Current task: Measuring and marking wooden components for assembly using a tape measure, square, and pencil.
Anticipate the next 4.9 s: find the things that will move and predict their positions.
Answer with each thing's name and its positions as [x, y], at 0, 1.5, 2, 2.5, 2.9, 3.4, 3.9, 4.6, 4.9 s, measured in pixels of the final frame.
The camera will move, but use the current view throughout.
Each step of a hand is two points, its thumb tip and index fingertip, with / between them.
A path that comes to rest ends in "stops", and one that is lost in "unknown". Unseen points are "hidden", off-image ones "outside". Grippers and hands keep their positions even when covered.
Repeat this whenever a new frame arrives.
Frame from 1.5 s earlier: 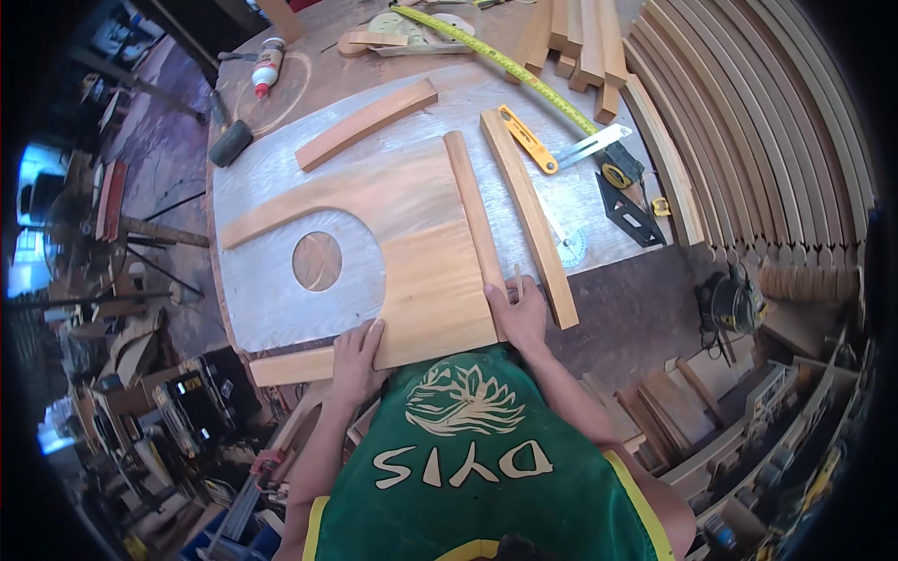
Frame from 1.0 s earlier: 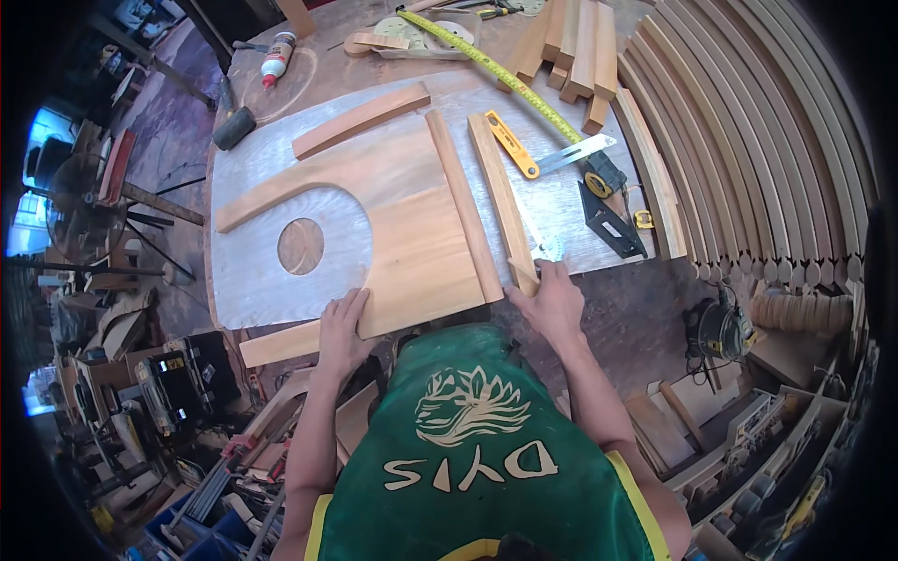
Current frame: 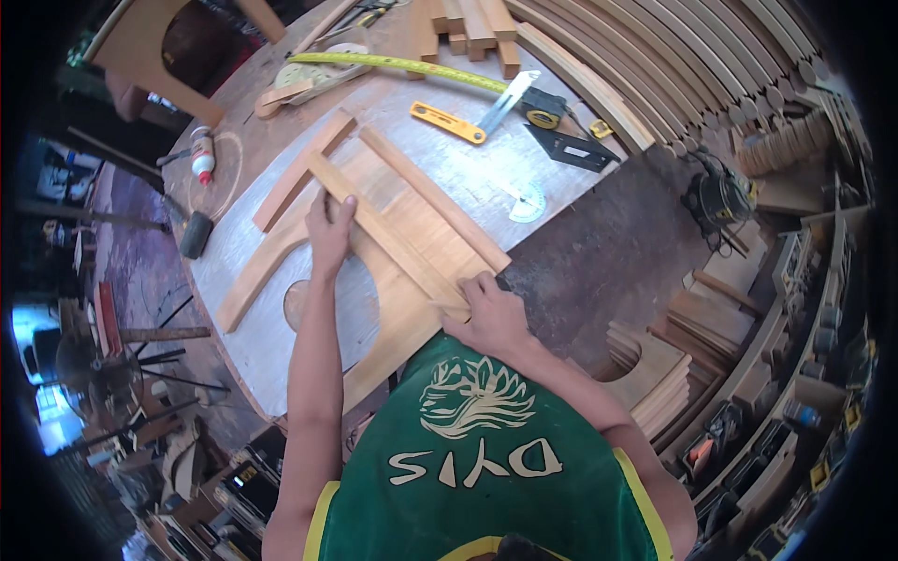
long light wooden bar: [384, 236] [457, 151] stops
yellow and black tape measure: [542, 108] [554, 78] [685, 78] [613, 297] [536, 251] [523, 226] [531, 222] [538, 231] [540, 230]
wooden pencil: [449, 307] hidden hidden hidden hidden hidden [547, 181] [563, 196] [561, 198]
left hand: [352, 197]/[331, 184] [434, 339]/[398, 333] [402, 332]/[362, 319] [255, 424]/[246, 413] [287, 474]/[281, 450] [297, 427]/[296, 423] [307, 428]/[307, 424] stops
right hand: [445, 317]/[460, 288] [556, 95]/[565, 70] [678, 107]/[682, 69] [610, 275]/[594, 271] [522, 234]/[526, 249] [515, 202]/[527, 218] [528, 203]/[537, 205] [538, 210]/[547, 208] [537, 212]/[546, 207]

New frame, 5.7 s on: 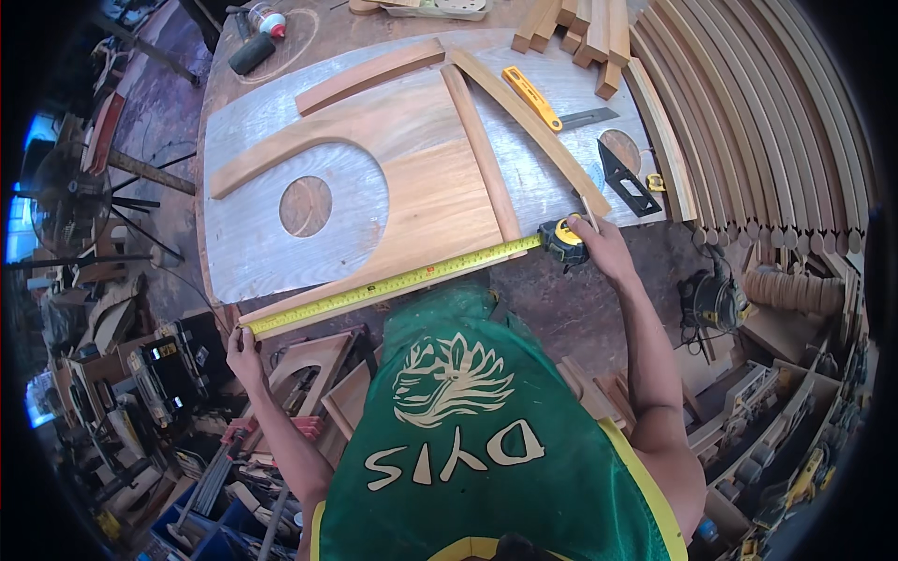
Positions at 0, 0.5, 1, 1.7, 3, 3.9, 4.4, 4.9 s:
yellow and black tape measure: [564, 240] [564, 240] [563, 240] [568, 234] [555, 233] [550, 235] [536, 186] [498, 85]
wooden pencil: [589, 213] [592, 214] [592, 215] [602, 239] [587, 219] [579, 253] [551, 184] [471, 71]
left hand: [244, 328]/[241, 323] [269, 311]/[250, 299] [455, 264]/[451, 262] [455, 264]/[448, 262] [458, 263]/[450, 261] [458, 264]/[450, 263] [431, 196]/[421, 197] [413, 102]/[405, 108]
right hand: [571, 221]/[572, 224] [572, 218]/[572, 224] [572, 219]/[576, 224] [560, 241]/[582, 222] [552, 236]/[592, 210] [553, 246]/[569, 227] [518, 197]/[551, 167] [481, 91]/[518, 66]

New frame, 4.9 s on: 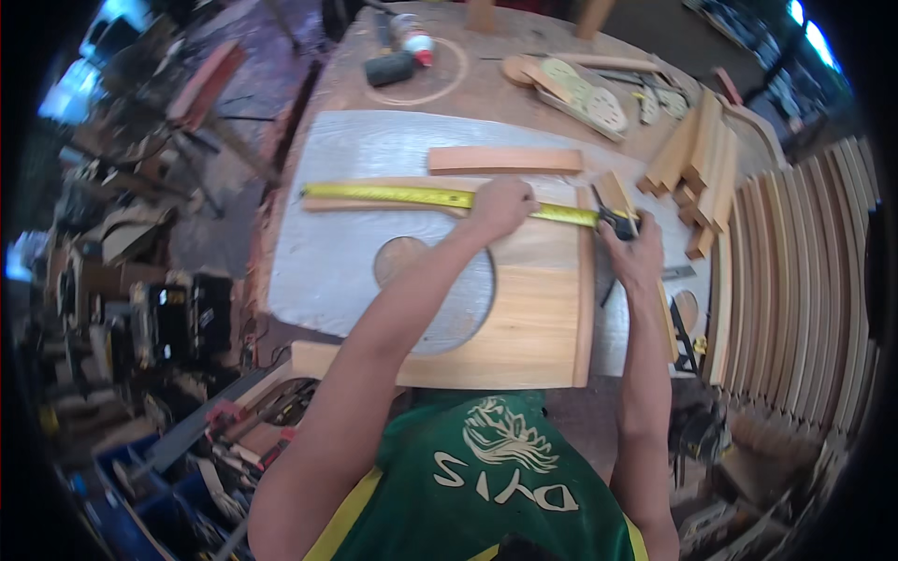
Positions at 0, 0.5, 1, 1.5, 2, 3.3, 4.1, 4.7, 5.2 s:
yellow and black tape measure: [617, 224] [608, 209] [600, 202] [594, 204] [597, 204] [612, 209] [614, 198] stops
wooden pencil: [599, 199] [618, 196] [613, 185] [608, 191] [611, 193] [588, 209] stops
left hand: [537, 205]/[526, 205] [531, 197]/[527, 192] [527, 188]/[522, 183] [521, 190]/[514, 185] [524, 191]/[518, 186] [530, 194]/[524, 191] [283, 193]/[276, 188] [285, 193]/[284, 182] [433, 185]/[435, 164]
right hand: [603, 225]/[639, 210] [599, 208]/[630, 195] [597, 200]/[622, 191] [594, 201]/[619, 190] [595, 200]/[626, 185] [551, 198]/[554, 197] stops

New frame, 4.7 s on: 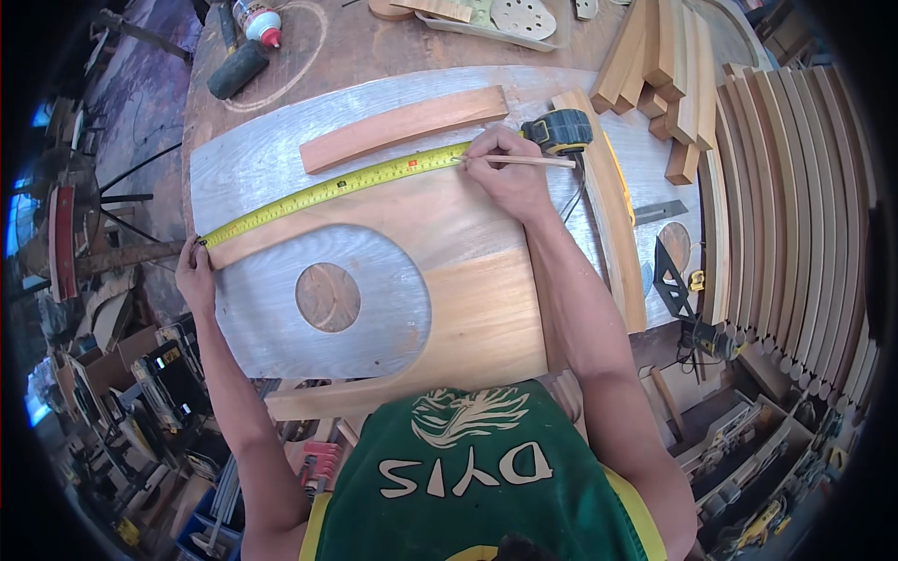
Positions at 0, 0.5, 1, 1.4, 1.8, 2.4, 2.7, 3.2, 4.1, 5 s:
yellow and black tape measure: [558, 132] [558, 131] [563, 152] [564, 159] [564, 159] [564, 160] [564, 161] [565, 160] [560, 157] [590, 298]
wooden pencil: [521, 160] [525, 160] [519, 180] [515, 177] [516, 176] [515, 178] [516, 176] [518, 174] [519, 138] [653, 273]
left hand: [200, 247]/[194, 235] [324, 190]/[317, 165] [446, 158]/[445, 152] [449, 158]/[447, 154] [450, 158]/[447, 155] [450, 158]/[448, 156] [449, 159]/[448, 155] [450, 158]/[447, 155] [440, 160]/[435, 153] [564, 351]/[562, 317]
right hand: [470, 162]/[473, 159] [473, 162]/[477, 160] [472, 168]/[478, 165] [470, 171]/[480, 167] [471, 169]/[480, 170] [469, 169]/[480, 169] [469, 170]/[480, 170] [472, 170]/[478, 167] [528, 170]/[561, 147] [642, 276]/[662, 256]

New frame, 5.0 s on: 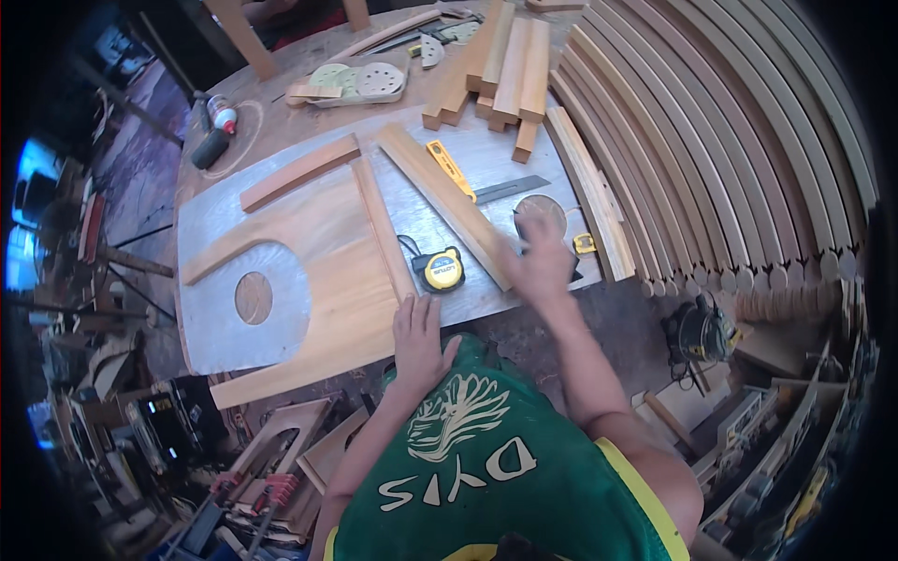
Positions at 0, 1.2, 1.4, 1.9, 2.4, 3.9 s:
long light wooden bar: [449, 203] [342, 251] [343, 266] [327, 280] [331, 280] [338, 279]
wooden pencil: [511, 240] [347, 325] [363, 353] [353, 393] [367, 386] [369, 392]
left hand: [454, 341]/[433, 300] [319, 203]/[299, 175] [317, 197]/[300, 165] [303, 191]/[305, 175] [303, 189]/[306, 174] [310, 195]/[310, 176]
right hand: [497, 243]/[517, 223] [355, 339]/[373, 320] [357, 369]/[383, 333] [357, 384]/[381, 363] [360, 379]/[384, 361] [366, 379]/[384, 363]

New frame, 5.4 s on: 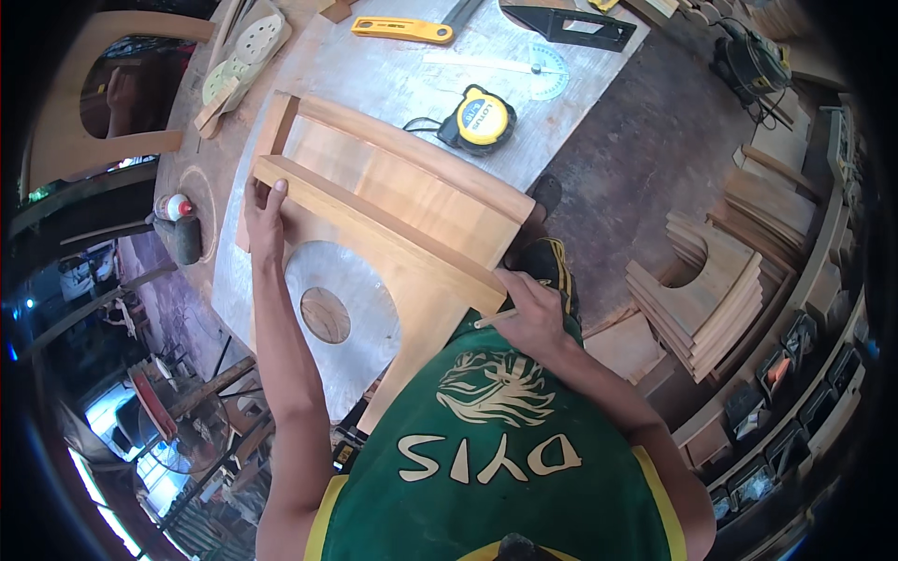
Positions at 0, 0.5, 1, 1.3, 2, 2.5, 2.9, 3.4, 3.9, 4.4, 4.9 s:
wooden pencil: [495, 318] [502, 317] [502, 318] [496, 317] [495, 316] [499, 312] [533, 282] [307, 135] [319, 143] [419, 207] [535, 355]
left hand: [283, 179]/[267, 163] [285, 178]/[267, 160] [285, 179]/[270, 162] [283, 178]/[267, 163] [294, 186]/[276, 178] [354, 224]/[280, 180] [362, 224]/[285, 178] [367, 226]/[284, 176] [366, 228]/[287, 177] [365, 225]/[284, 177] [367, 215]/[288, 174]
right hand: [493, 307]/[496, 270] [491, 302]/[498, 272] [492, 303]/[498, 270] [486, 310]/[495, 271] [483, 312]/[496, 269] [485, 309]/[495, 268] [519, 291]/[515, 266] [292, 149]/[294, 137] [305, 157]/[304, 150] [406, 218]/[408, 216] [511, 357]/[510, 350]

